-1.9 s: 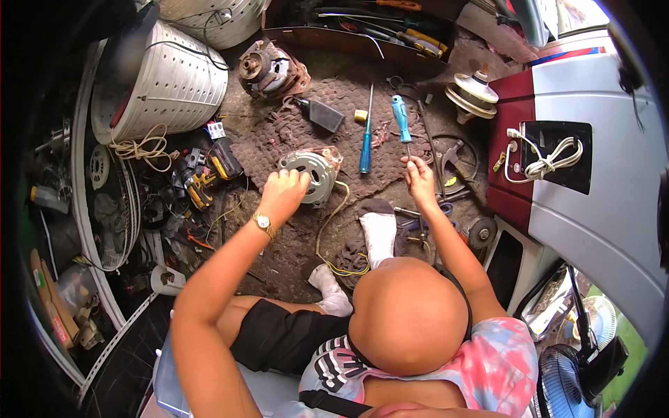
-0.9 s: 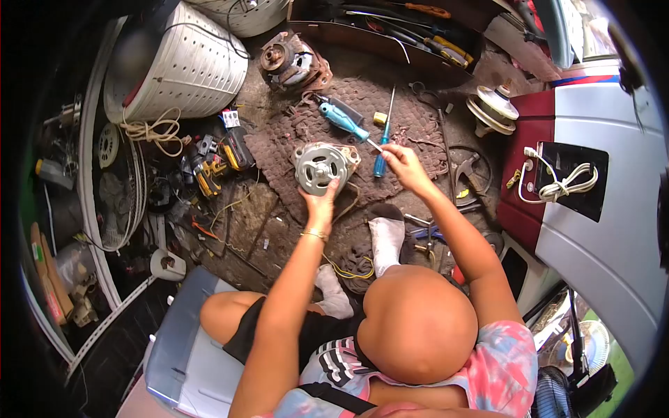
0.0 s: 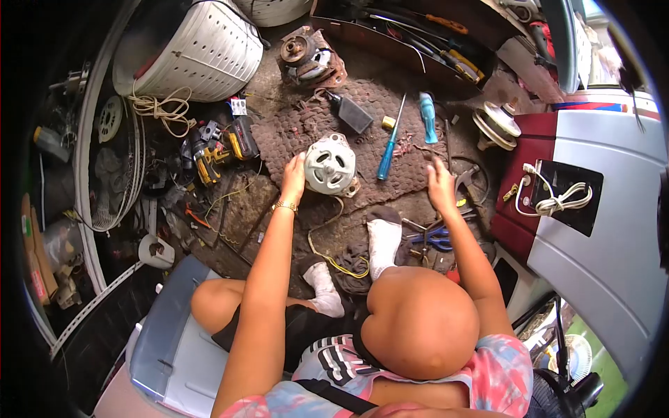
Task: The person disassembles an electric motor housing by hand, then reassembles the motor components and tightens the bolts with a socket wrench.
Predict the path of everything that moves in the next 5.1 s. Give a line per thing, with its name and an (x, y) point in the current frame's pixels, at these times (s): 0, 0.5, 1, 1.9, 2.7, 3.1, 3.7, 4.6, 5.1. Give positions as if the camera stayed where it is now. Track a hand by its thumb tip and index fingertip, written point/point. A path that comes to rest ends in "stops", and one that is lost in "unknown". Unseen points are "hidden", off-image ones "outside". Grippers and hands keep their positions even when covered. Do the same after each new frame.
silver electric motor with yellow wires: (330, 166) (348, 157) (341, 161) (357, 154) (331, 168) (353, 191) (347, 173) (346, 181) (348, 214)
screwdriver with chunky light-blue handle: (432, 141) (429, 150) (429, 150) (433, 152) (440, 129) (435, 145) stops
left hand: (301, 154)/(305, 154) (335, 169)/(326, 161) (323, 169)/(320, 161) (347, 171)/(325, 147) (309, 189)/(321, 176) (344, 225)/(327, 188) (329, 208)/(318, 167) (330, 208)/(322, 175) (314, 202)/(331, 197)
right hand: (427, 167)/(431, 157) (405, 130)/(390, 125) (371, 111)/(377, 135) (433, 161)/(440, 147) (445, 148)/(445, 140) (417, 140)/(393, 152) (373, 147)/(374, 150) (403, 134)/(390, 157) (323, 178)/(334, 194)

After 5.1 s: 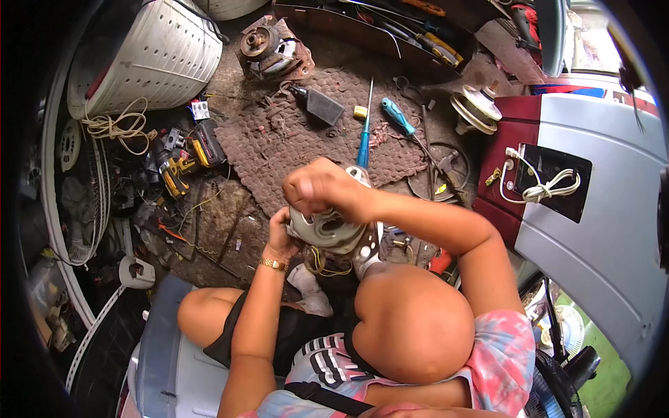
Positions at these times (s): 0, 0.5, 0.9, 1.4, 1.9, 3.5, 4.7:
silver electric motor with yellow wires: (329, 223) (329, 194) (328, 167) (338, 167) (318, 167) (306, 171) (305, 172)
screwdriver with chunky light-blue handle: (412, 133) (412, 133) (412, 133) (412, 133) (412, 133) (328, 198) (395, 158)
left hand: (289, 208)/(307, 201) (282, 198)/(298, 162) (350, 205)/(314, 167) (304, 176)/(326, 185) (320, 174)/(285, 155) (301, 205)/(285, 165) (288, 197)/(299, 191)
right hand: (300, 197)/(314, 209) (369, 201)/(345, 157) (345, 175)/(353, 150) (343, 180)/(351, 143) (328, 172)/(341, 160) (350, 204)/(344, 203) (404, 171)/(399, 164)

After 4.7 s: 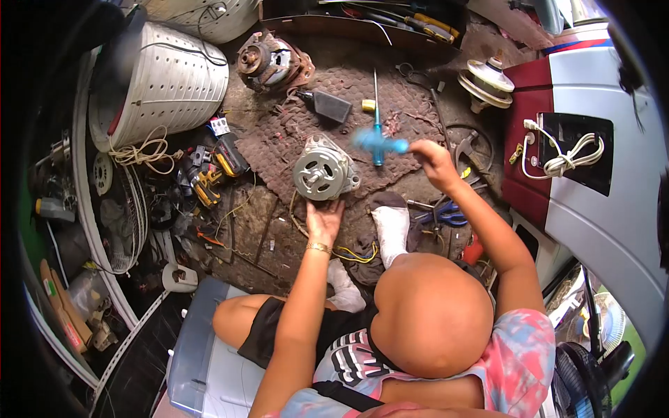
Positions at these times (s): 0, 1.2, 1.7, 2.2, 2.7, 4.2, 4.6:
silver electric motor with yellow wires: (324, 170) (334, 151) (321, 159) (336, 154) (338, 158) outside outside
screwdriver with chunky light-blue handle: (406, 146) (422, 116) stops
left hand: (310, 196)/(322, 189) (329, 179)/(323, 176) (317, 184)/(312, 175) (348, 186)/(340, 182) (277, 184)/(290, 179) outside/(306, 405) (287, 383)/(310, 379)
right hand: (414, 158)/(408, 151) (361, 124)/(355, 111) (313, 114)/(332, 131) (378, 97)/(372, 122) (295, 179)/(311, 191) outside outside

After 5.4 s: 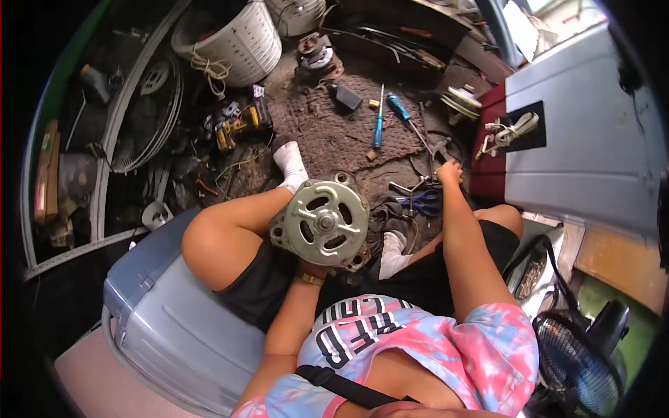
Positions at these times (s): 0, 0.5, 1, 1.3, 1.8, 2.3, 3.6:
silver electric motor with yellow wires: (323, 223) (332, 214) (327, 223) (327, 219) (328, 222) (332, 230) (316, 237)
claw hammer: (444, 155) (454, 118) (475, 203) (451, 182) (360, 246) (380, 116) (389, 127)
left hand: (296, 223)/(320, 207) (302, 215)/(325, 200) (294, 226)/(315, 210) (298, 221)/(317, 206) (292, 220)/(317, 201) (300, 232)/(322, 217) (278, 240)/(297, 217)
right hand: (441, 166)/(453, 160) (453, 127)/(460, 122) (472, 241)/(470, 212) (449, 214)/(444, 209) (368, 268)/(371, 256) (381, 143)/(387, 135) (403, 189)/(390, 227)

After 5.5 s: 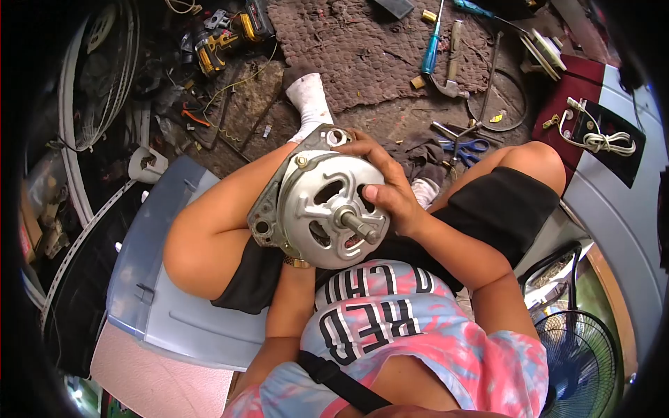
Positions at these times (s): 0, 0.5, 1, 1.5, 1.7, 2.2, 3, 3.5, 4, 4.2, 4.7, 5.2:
silver electric motor with yellow wires: (324, 206) (336, 220) (348, 194) (345, 174) (342, 176) (340, 179) (347, 86) (350, 78) (354, 80) (347, 85) (335, 230) (356, 337)
right hand: (367, 193)/(340, 152) (385, 207)/(354, 165) (386, 177)/(365, 159) (386, 161)/(364, 142) (384, 163)/(360, 141) (383, 169)/(359, 143) (385, 78)/(380, 54) (385, 68)/(364, 65) (396, 71)/(365, 69) (379, 69)/(366, 63) (533, 267)/(442, 252) outside/(446, 403)

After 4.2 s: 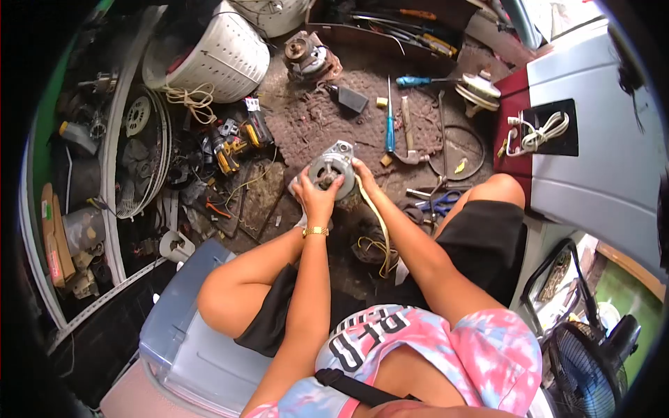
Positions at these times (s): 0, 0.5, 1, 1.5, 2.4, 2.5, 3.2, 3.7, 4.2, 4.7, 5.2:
silver electric motor with yellow wires: (329, 175) (316, 255) (339, 329) (327, 320) (305, 250) (316, 249) (312, 243) (308, 253) (309, 271) (306, 274) (312, 303)
screwdriver with chunky light-blue handle: (430, 80) (430, 80) (430, 80) (430, 80) (430, 80) (430, 80) (400, 75) (480, 150) (360, 296) (399, 184) hidden
left hand: (337, 176)/(307, 166) (279, 241)/(300, 209) (293, 283)/(326, 255) (271, 275)/(304, 246) (285, 242)/(309, 221) (285, 239)/(310, 218) (281, 238)/(304, 213) (281, 261)/(303, 237) (279, 276)/(303, 255) (275, 279)/(297, 257) (279, 281)/(304, 249)
right hand: (351, 157)/(342, 155) (383, 217)/(337, 224) (403, 370)/(403, 355) (324, 377)/(358, 365) (402, 119)/(408, 109) (406, 102)/(408, 87) (402, 81)/(397, 73) (452, 203)/(440, 191) (388, 330)/(378, 322) (400, 242)/(396, 238) (377, 326)/(340, 318)

